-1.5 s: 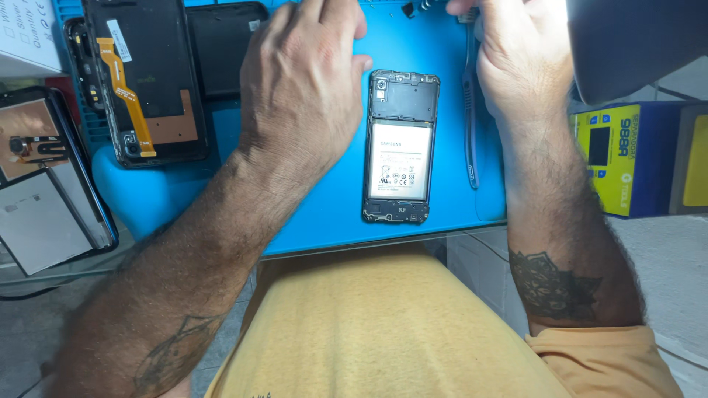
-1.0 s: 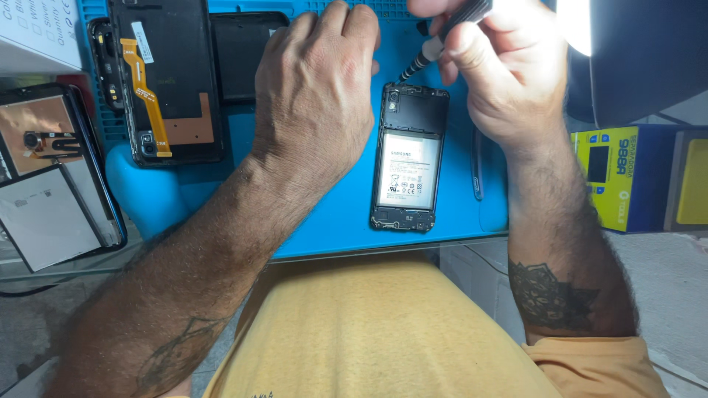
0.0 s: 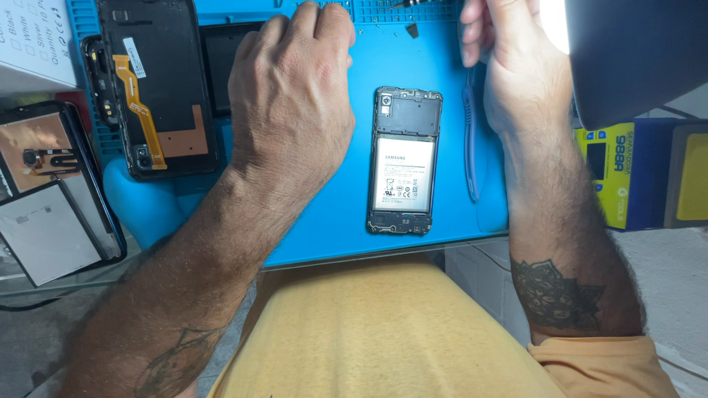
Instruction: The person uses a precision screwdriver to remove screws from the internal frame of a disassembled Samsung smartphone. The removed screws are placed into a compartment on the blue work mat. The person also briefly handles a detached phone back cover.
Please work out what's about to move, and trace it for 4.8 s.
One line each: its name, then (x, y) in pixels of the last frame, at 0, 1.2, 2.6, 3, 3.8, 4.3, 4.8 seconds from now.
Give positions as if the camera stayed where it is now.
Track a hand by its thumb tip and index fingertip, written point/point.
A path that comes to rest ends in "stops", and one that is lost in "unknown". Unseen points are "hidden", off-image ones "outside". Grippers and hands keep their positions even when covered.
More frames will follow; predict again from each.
grey and white precision screwdriver: (434, 1) outside (458, 28) (454, 28) (453, 30) (458, 26) (461, 24)
left hand: (345, 54)/(343, 38) (357, 74)/(347, 46) (368, 75)/(363, 52) (370, 81)/(362, 58) (360, 73)/(367, 90) (370, 76)/(374, 92) (370, 73)/(376, 85)
right hand: outside/(466, 21) outside outside outside/(470, 5) outside/(470, 10) outside/(475, 13) outside/(467, 13)

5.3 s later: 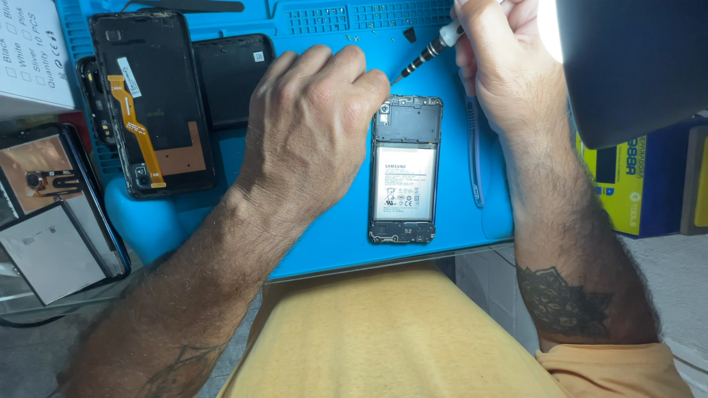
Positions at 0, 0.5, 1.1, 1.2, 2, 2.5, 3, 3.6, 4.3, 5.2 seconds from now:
grey and white precision screwdriver: (458, 28) (465, 12) (451, 14) (448, 15) (399, 6) (410, 12) outside outside outside outside
left hand: (360, 88)/(367, 96) (367, 78)/(368, 84) (371, 79)/(364, 78) (374, 78)/(364, 82) (396, 43)/outside (404, 54)/(380, 29) (359, 21)/(340, 22) (344, 30)/(348, 29) (345, 32)/(342, 23) (345, 31)/(339, 26)
right hand: outside/(467, 16) outside/(469, 2) outside outside/(454, 6) (399, 1)/outside (407, 18)/(412, 16) outside outside outside outside

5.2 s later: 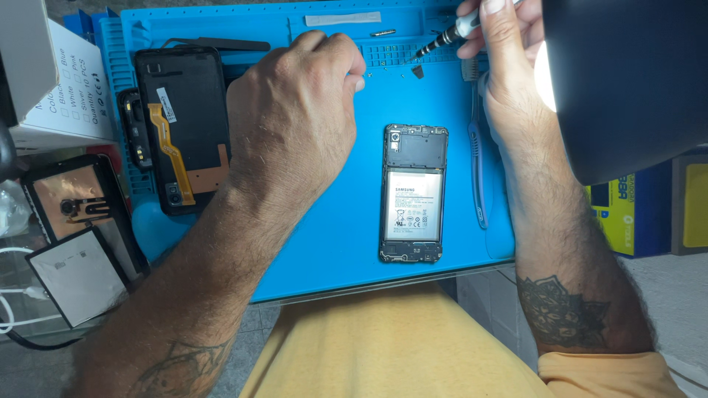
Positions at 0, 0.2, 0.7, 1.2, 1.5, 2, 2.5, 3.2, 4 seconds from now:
grey and white precision screwdriver: (476, 19) (466, 38) (483, 98) (496, 169) (485, 167) (486, 159) (478, 160) (471, 185) (464, 188)
left hand: (364, 73)/(359, 69) (360, 74)/(357, 68) (368, 81)/(364, 76) (384, 109)/(372, 107) (394, 130)/(375, 127) (387, 131)/(372, 131) (392, 139)/(371, 131) (398, 142)/(372, 132) (396, 138)/(361, 115)
right hand: outside/(472, 12) (487, 19)/(485, 17) (491, 84)/(488, 77) (497, 171)/(515, 154) (486, 167)/(505, 151) (486, 154)/(504, 144) (478, 158)/(499, 145) (466, 193)/(492, 172) (457, 203)/(487, 179)

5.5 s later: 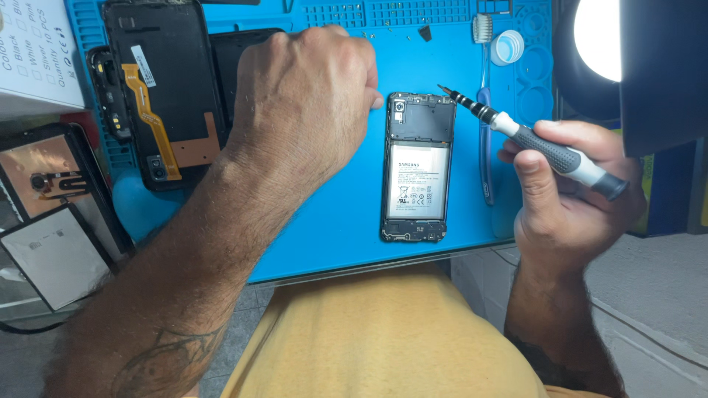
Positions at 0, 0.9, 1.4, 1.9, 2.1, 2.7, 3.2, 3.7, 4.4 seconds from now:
grey and white precision screwdriver: (525, 136) (505, 63) (513, 65) (514, 65) (504, 57) (491, 55) (509, 59) (533, 138) (544, 140)
left hand: (384, 93)/(353, 92) (385, 100)/(354, 90) (384, 98)/(357, 90) (383, 97)/(359, 88) (384, 100)/(360, 88) (384, 100)/(359, 87) (384, 98)/(358, 91) (385, 95)/(359, 86) (381, 88)/(365, 81)
right hand: (526, 151)/(546, 129) (513, 73)/(522, 56) (531, 78)/(542, 54) (529, 77)/(542, 53) (510, 76)/(523, 51) (496, 75)/(504, 46) (516, 80)/(530, 51) (543, 153)/(555, 132) (560, 150)/(547, 134)

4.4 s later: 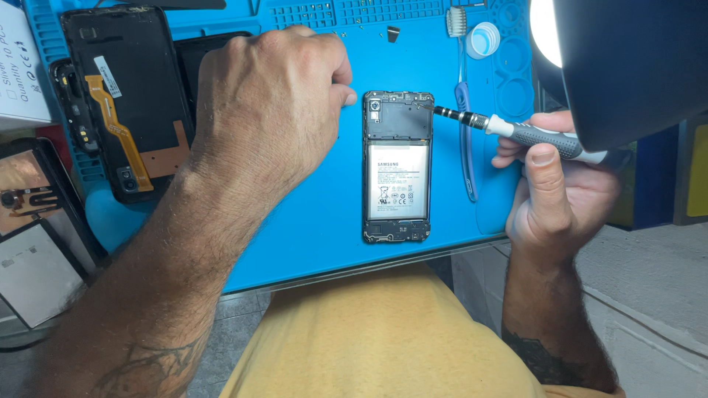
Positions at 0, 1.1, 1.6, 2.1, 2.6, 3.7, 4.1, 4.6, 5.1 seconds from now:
grey and white precision screwdriver: (522, 133) (533, 127) (517, 121) (519, 138) (522, 140) (525, 140) (522, 135) (527, 120) (530, 118)
left hand: (356, 87)/(339, 81) (360, 86)/(349, 81) (370, 106)/(325, 110) (397, 202)/(366, 220) (371, 198)/(354, 223) (390, 210)/(351, 219) (392, 220)/(347, 217) (370, 178)/(312, 207) (375, 190)/(316, 199)
right hand: (538, 143)/(527, 127) (557, 133)/(538, 116) (537, 149)/(544, 125) (542, 162)/(539, 129) (539, 167)/(540, 129) (546, 167)/(538, 133) (547, 163)/(534, 131) (546, 138)/(540, 106) (551, 136)/(548, 100)

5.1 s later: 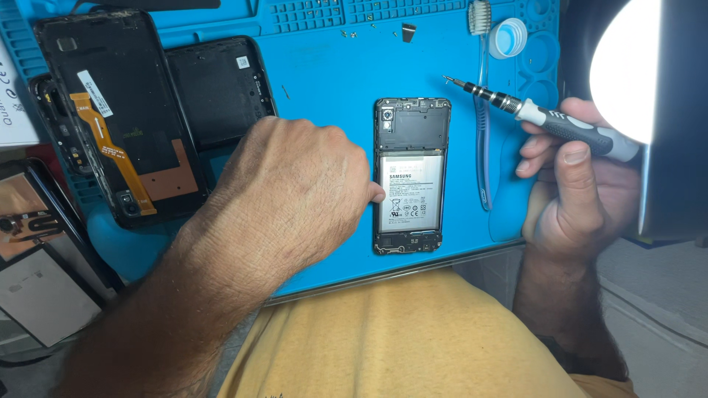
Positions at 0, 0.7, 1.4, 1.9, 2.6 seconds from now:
grey and white precision screwdriver: (550, 122) (550, 121) (554, 123) (574, 128) (574, 127)
right hand: (572, 145)/(571, 102) (572, 143)/(571, 102) (583, 140)/(570, 105) (616, 137)/(571, 120) (616, 138)/(570, 117)

